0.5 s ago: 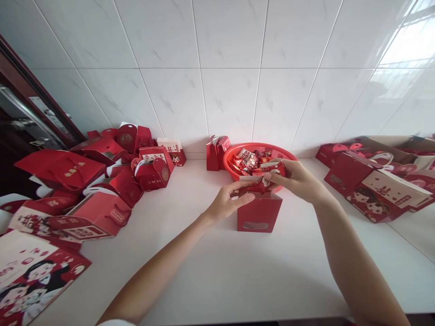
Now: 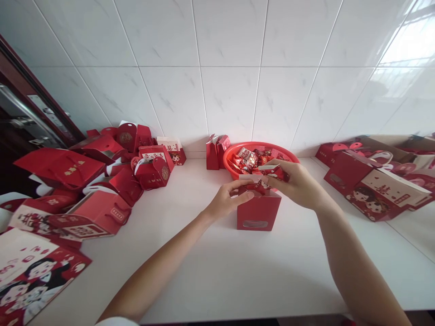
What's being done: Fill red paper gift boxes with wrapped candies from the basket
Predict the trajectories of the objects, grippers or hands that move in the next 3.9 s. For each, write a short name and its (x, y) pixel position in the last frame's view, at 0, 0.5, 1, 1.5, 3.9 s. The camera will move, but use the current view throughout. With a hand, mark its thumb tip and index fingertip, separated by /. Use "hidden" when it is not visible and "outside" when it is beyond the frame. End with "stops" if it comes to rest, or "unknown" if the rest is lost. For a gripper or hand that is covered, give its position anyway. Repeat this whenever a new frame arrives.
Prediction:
handful of red and white wrapped candies: (269, 172) (276, 167) (269, 172) (267, 184) hidden
right hand: (260, 176)/(259, 173) (264, 170)/(265, 170) (271, 173)/(269, 168) (260, 189)/(256, 184) (257, 187)/(243, 191)

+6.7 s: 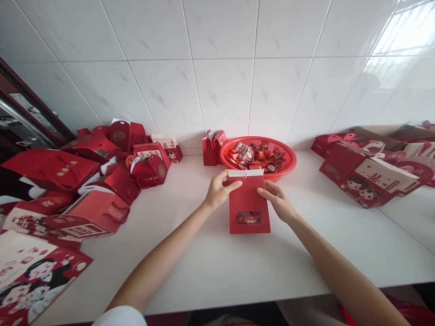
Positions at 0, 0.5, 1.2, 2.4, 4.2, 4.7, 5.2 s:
red paper gift box with window: (248, 203) (249, 201) (253, 208) (256, 211) (429, 211) (404, 199) (390, 193)
left hand: (244, 181)/(241, 175) (246, 182)/(244, 176) (245, 183)/(244, 180) (249, 188)/(248, 173) (284, 286)/(295, 295) stops
right hand: (259, 188)/(253, 185) (263, 185)/(258, 173) (261, 186)/(254, 185) (267, 186)/(263, 187) outside (426, 188)/(431, 197) (402, 183)/(426, 181)

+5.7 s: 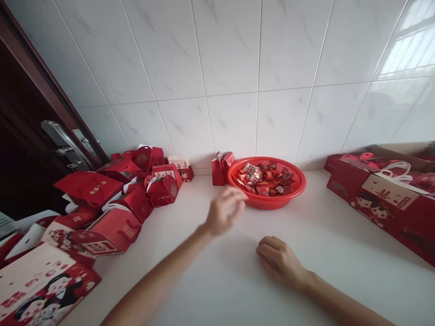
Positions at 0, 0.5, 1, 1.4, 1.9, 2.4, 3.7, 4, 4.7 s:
red paper gift box with window: (218, 170) (217, 169) (211, 175) (254, 233) (256, 224) (255, 222) (252, 227) stops
left hand: (241, 201)/(247, 201) (212, 156)/(214, 160) (194, 152)/(193, 161) (246, 188)/(243, 196) (243, 191)/(244, 189) (242, 193)/(241, 189) (253, 181)/(248, 174) (256, 183)/(251, 177) (255, 183)/(252, 181)
right hand: (262, 253)/(257, 261) (261, 250)/(257, 256) (259, 239)/(258, 236) (264, 253)/(259, 215) (263, 241)/(260, 216) (262, 241)/(262, 221) (276, 219)/(263, 221) stops

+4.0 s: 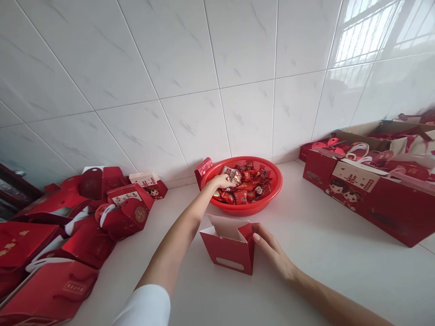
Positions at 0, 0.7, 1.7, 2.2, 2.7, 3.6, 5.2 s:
white and red candy packet: (231, 176) (222, 178) hidden hidden hidden (212, 182) hidden
handful of dark red wrapped candies: hidden hidden hidden (238, 179) (240, 186) (251, 183) (255, 173)
left hand: (235, 187)/(229, 181) (233, 188)/(230, 187) (220, 179)/(221, 179) (225, 182)/(224, 177) (222, 184)/(223, 176) (238, 193)/(240, 194) unknown
right hand: (252, 231)/(242, 233) (252, 233)/(243, 234) (271, 217)/(267, 217) (231, 181)/(237, 176) (240, 172)/(247, 178) (249, 170)/(254, 173) (254, 166)/(257, 169)

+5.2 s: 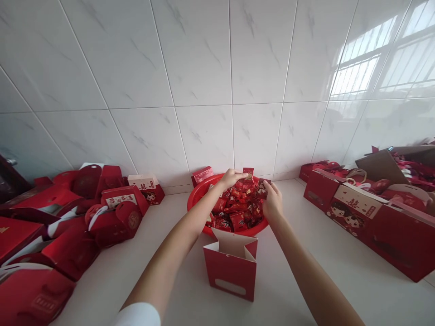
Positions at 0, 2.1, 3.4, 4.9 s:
right hand: (261, 180)/(263, 184) (253, 186)/(257, 187) (252, 186)/(256, 189) (253, 183)/(253, 183)

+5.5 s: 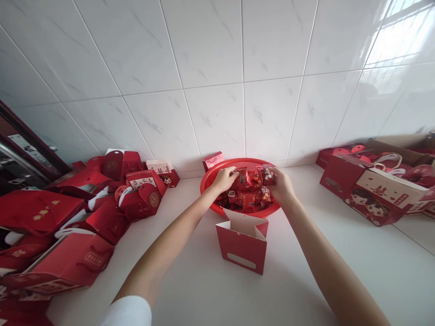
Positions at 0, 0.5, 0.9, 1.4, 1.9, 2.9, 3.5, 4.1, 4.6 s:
left hand: (237, 172)/(234, 178) (253, 168)/(245, 174) (243, 181)/(240, 186) (226, 203)/(235, 195) (226, 190)/(231, 187) (231, 190)/(235, 191) (237, 209)/(238, 201) (229, 189)/(235, 185) (232, 186)/(231, 170)

